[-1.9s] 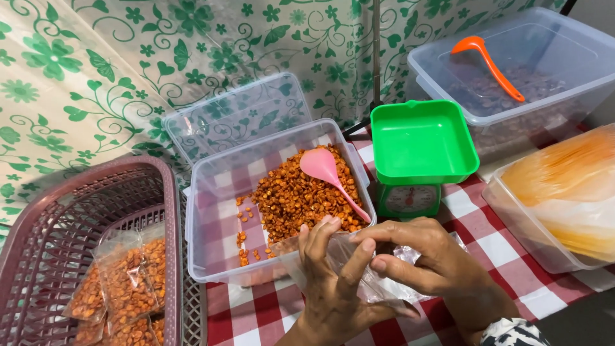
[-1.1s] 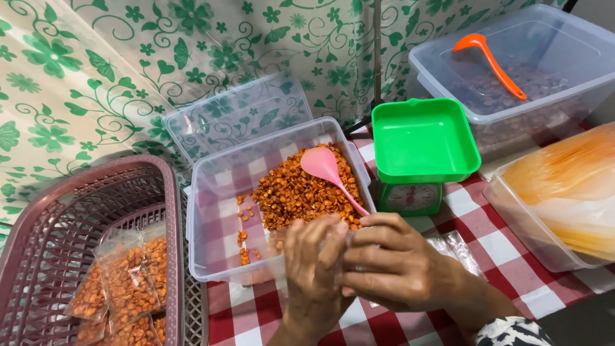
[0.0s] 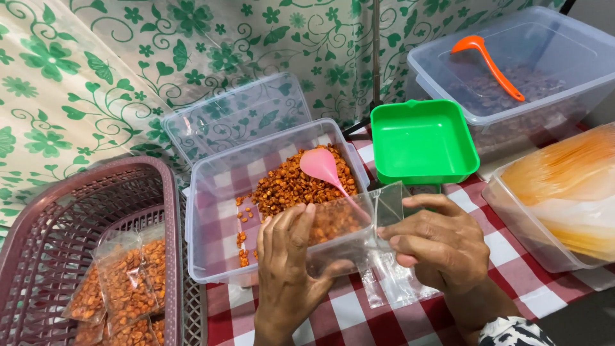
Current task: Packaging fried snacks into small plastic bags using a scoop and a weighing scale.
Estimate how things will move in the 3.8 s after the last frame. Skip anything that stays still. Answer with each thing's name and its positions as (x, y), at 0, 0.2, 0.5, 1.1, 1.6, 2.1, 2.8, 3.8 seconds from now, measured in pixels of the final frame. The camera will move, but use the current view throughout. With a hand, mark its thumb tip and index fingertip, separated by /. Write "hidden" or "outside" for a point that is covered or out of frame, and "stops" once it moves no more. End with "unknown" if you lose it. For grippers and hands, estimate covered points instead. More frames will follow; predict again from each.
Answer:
small clear plastic bag: (344, 229) (342, 230) (332, 248) (309, 270) (282, 220) (259, 208) (272, 206) (274, 206)
left hand: (352, 265)/(310, 209) (357, 266)/(314, 208) (353, 290)/(319, 225) (336, 279)/(330, 267) (313, 226)/(275, 198) (288, 211)/(245, 185) (298, 218)/(259, 183) (299, 220)/(260, 183)
right hand: (404, 264)/(399, 246) (395, 265)/(389, 244) (339, 292)/(346, 272) (342, 317)/(336, 313) (329, 237)/(327, 228) (310, 214)/(304, 192) (310, 220)/(310, 214) (311, 220)/(312, 216)

